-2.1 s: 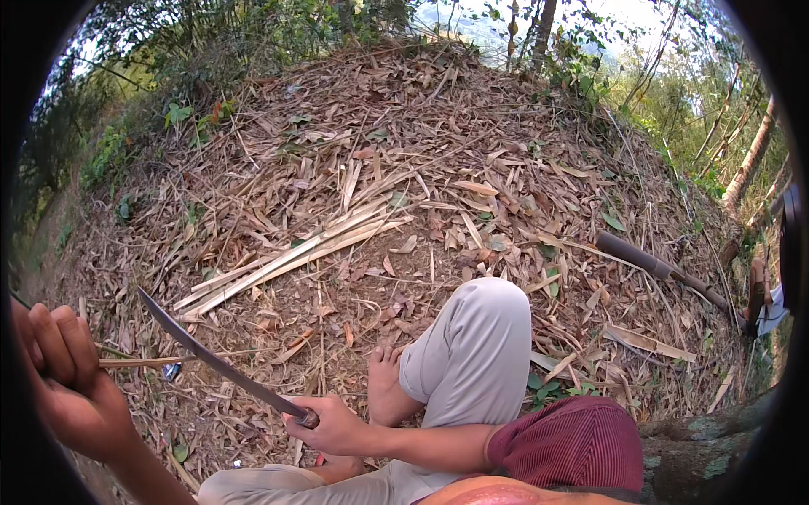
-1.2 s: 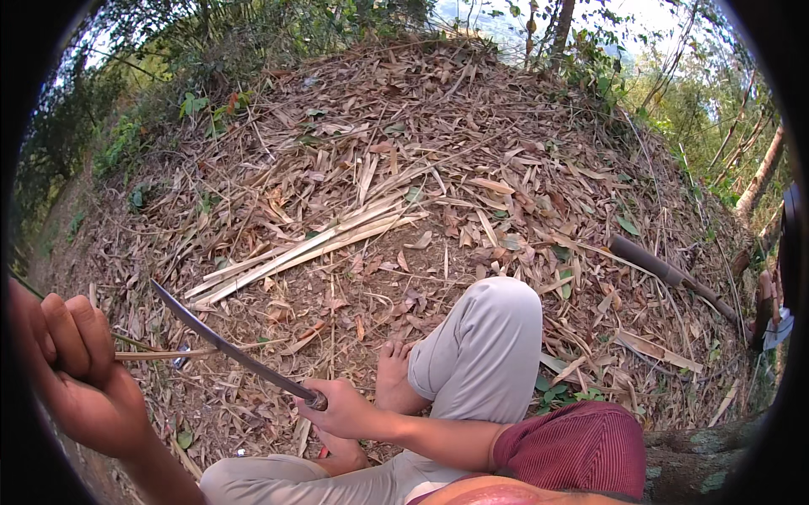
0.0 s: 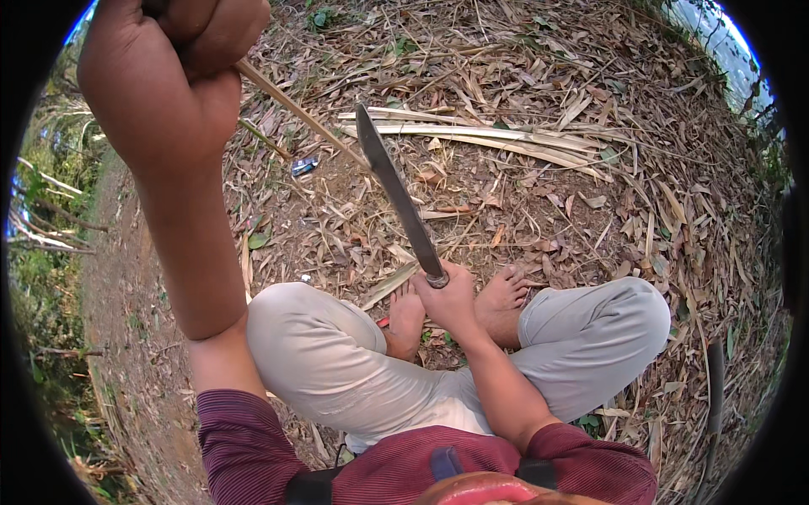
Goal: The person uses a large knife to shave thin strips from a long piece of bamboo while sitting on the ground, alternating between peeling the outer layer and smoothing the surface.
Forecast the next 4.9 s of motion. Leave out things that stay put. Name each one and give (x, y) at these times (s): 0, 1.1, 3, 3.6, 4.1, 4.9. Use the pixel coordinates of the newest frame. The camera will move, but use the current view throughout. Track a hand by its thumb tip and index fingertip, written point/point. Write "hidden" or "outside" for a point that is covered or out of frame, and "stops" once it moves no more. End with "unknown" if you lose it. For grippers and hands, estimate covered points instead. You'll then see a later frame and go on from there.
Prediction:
large knife with wooden handle: (407, 212) (503, 184) (360, 226) (358, 236) (382, 233) (403, 221)
long pale bamboo strip: (268, 87) (267, 91) (238, 154) (269, 258) (268, 263) (219, 181)
right hand: (423, 273)/(427, 274) (450, 256)/(454, 260) (391, 303)/(402, 299) (376, 316)/(383, 310) (392, 290)/(399, 289) (402, 265)/(408, 269)

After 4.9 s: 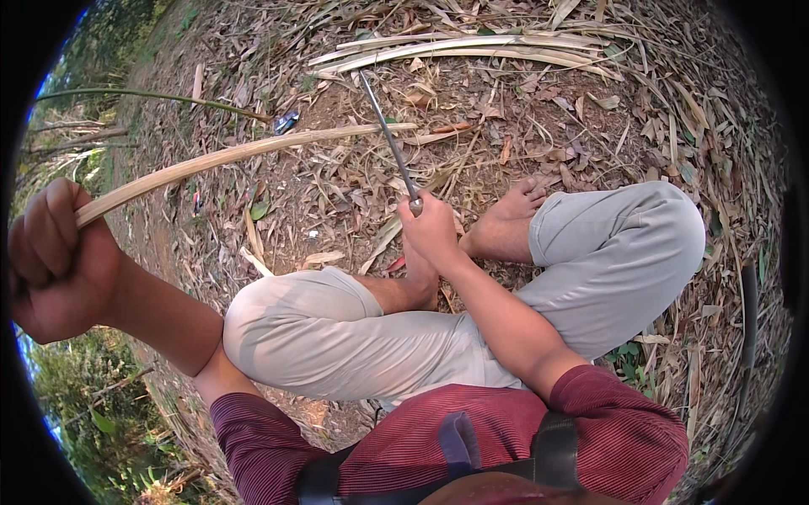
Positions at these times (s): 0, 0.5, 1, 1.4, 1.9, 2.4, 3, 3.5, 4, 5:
large knife with wooden handle: (394, 151) (397, 166) (428, 137) (431, 77) (242, 53) (273, 193) (491, 115) (498, 136) (533, 52) (475, 170)
long pale bamboo strip: (158, 179) (213, 244) (375, 269) (361, 278) (344, 205) (311, 250) (499, 153) (520, 123) (537, 122) (514, 137)
right hand: (403, 199)/(412, 202) (409, 204)/(419, 215) (459, 194)/(476, 201) (495, 141)/(528, 136) (300, 10)/outside (347, 157)/(317, 131) (589, 125)/(588, 98) (569, 97)/(566, 90) (619, 27)/(635, 62) (574, 134)/(567, 119)

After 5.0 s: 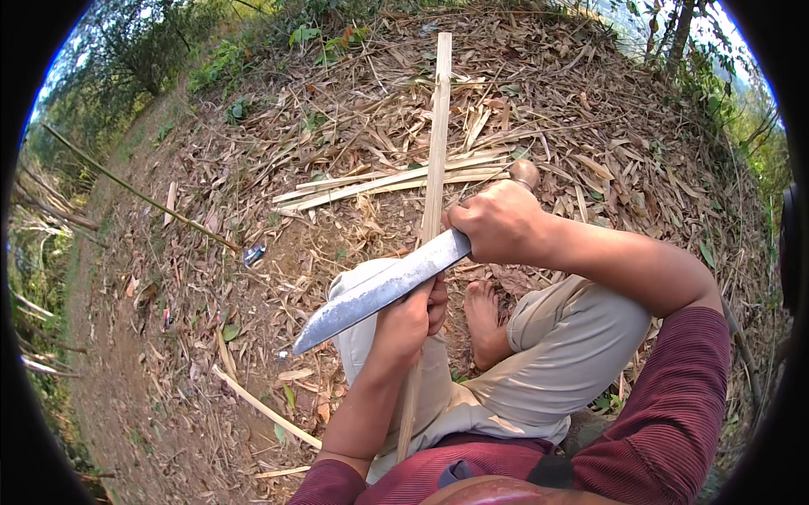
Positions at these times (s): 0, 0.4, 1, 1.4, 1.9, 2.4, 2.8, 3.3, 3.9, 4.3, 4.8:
large knife with wooden handle: (411, 271) (410, 252) (424, 221) (475, 162) (431, 242) (418, 248) (402, 295) (396, 277) (395, 230) (442, 124) (490, 124)
long pale bamboo strip: (429, 240) (437, 255) (437, 247) (439, 260) (426, 262) (427, 261) (407, 249) (411, 241) (421, 251) (425, 253) (449, 243)
left hand: (434, 267)/(443, 279) (437, 262)/(449, 281) (439, 258)/(448, 273) (436, 276)/(446, 293) (426, 279)/(436, 297) (424, 275)/(434, 297) (392, 270)/(409, 301) (409, 273)/(418, 302) (418, 273)/(427, 303) (425, 275)/(432, 303) (430, 281)/(448, 309)
right hand: (473, 229)/(467, 221) (474, 230)/(480, 224) (484, 197)/(486, 189) (526, 156)/(528, 152) (491, 182)/(498, 183) (476, 204)/(477, 197) (446, 234)/(452, 226) (459, 221)/(463, 214) (464, 192)/(473, 188) (491, 135)/(499, 133) (492, 156)/(504, 167)

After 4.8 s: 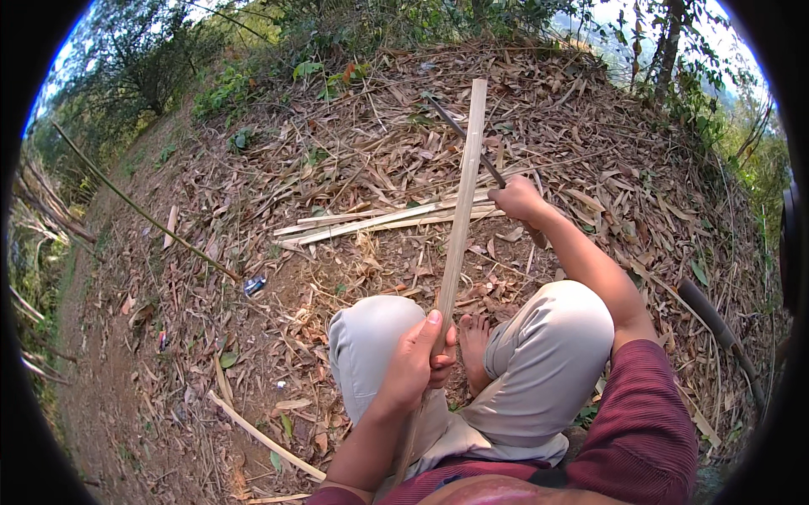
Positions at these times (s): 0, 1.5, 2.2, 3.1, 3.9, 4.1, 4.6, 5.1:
large knife with wooden handle: (487, 164) (413, 123) (420, 120) (422, 117) (421, 116) (422, 117) (424, 123) (427, 127)
long pale bamboo strip: (450, 278) (383, 285) (391, 283) (396, 281) (395, 277) (395, 278) (397, 285) (398, 286)
left hand: (433, 313)/(449, 338) (365, 330)/(387, 353) (374, 341)/(390, 355) (380, 333)/(397, 350) stops
right hand: (489, 195)/(500, 205) (379, 157)/(376, 182) (377, 162)/(389, 181) (387, 169)/(397, 180) stops

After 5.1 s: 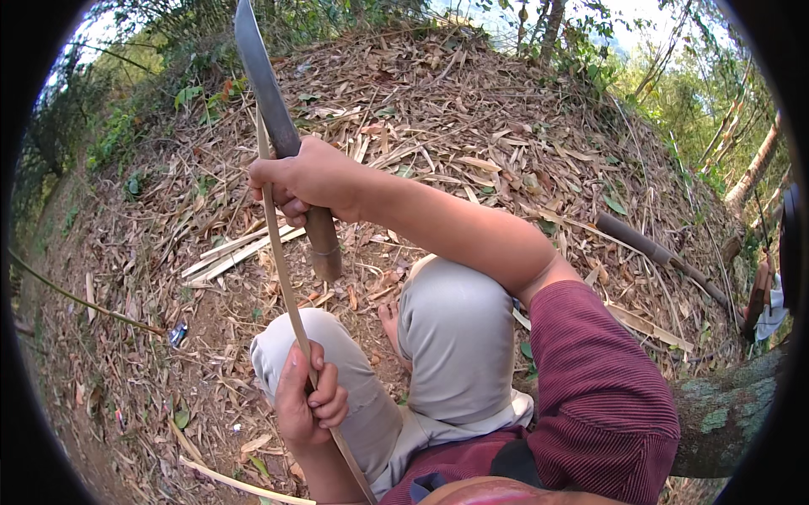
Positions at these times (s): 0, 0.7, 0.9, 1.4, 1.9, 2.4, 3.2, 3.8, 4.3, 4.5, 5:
large knife with wooden handle: (281, 129) (284, 129) (279, 134) (205, 181) (255, 341) (248, 252) (229, 237) (241, 229) (257, 197) (263, 194) (245, 224)
long pale bamboo strip: (289, 300) (298, 305) (297, 306) (273, 294) (264, 302) (271, 273) (245, 252) (226, 166) (270, 138) (273, 137) (262, 231)
left hand: (288, 348)/(313, 364) (296, 346)/(321, 361) (298, 346)/(324, 362) (272, 335)/(294, 343) (252, 306)/(267, 306) (255, 241)/(272, 254) (218, 221)/(237, 241) (216, 220)/(227, 234) (255, 194)/(255, 209) (257, 193)/(257, 207) (239, 208)/(256, 223)
right hand: (252, 181)/(264, 193) (260, 181)/(269, 193) (261, 181)/(271, 192) (243, 224)/(289, 223) (295, 344)/(314, 283) (289, 273)/(316, 252) (268, 264)/(294, 250) (257, 257)/(297, 259) (277, 225)/(314, 234) (281, 222)/(318, 231) (287, 250)/(312, 232)

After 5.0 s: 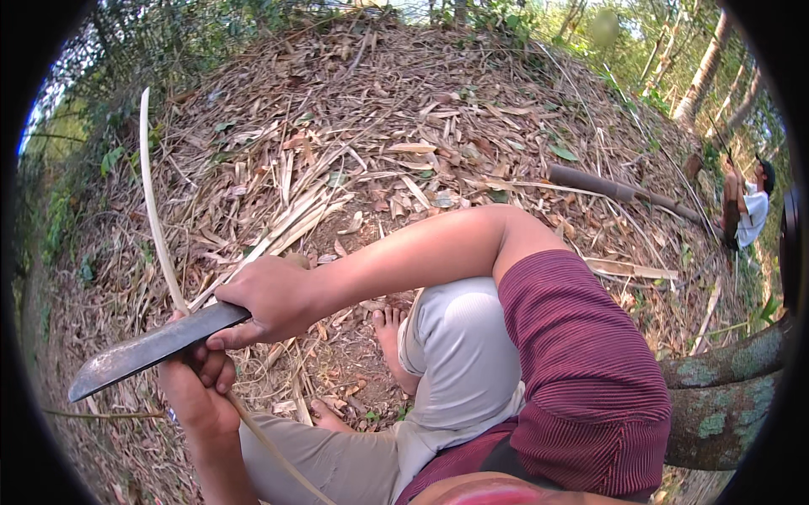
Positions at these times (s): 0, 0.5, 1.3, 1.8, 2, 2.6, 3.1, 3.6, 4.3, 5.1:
large knife with wooden handle: (174, 336) (221, 404) (227, 397) (199, 345) (235, 401) (205, 121) (196, 275) (183, 413) (238, 463) (225, 457)
long pale bamboo strip: (192, 335) (206, 394) (204, 381) (209, 388) (205, 388) (207, 409) (204, 432) (206, 432) (206, 429) (200, 423)
left hand: (163, 321)/(184, 330) (194, 397)/(206, 390) (197, 392)/(214, 394) (213, 406)/(233, 416) (223, 418)/(243, 436) (208, 427)/(230, 428) (198, 443)/(229, 450) (198, 440)/(231, 448) (199, 438)/(215, 433) (199, 436)/(224, 438)
right hand: (221, 351)/(241, 312) (255, 397)/(250, 344) (251, 382)/(237, 320) (236, 348)/(246, 293) (253, 383)/(241, 321) (203, 127)/(238, 169) (181, 251)/(216, 292) (231, 412)/(213, 358) (260, 457)/(227, 391) (247, 450)/(221, 386)

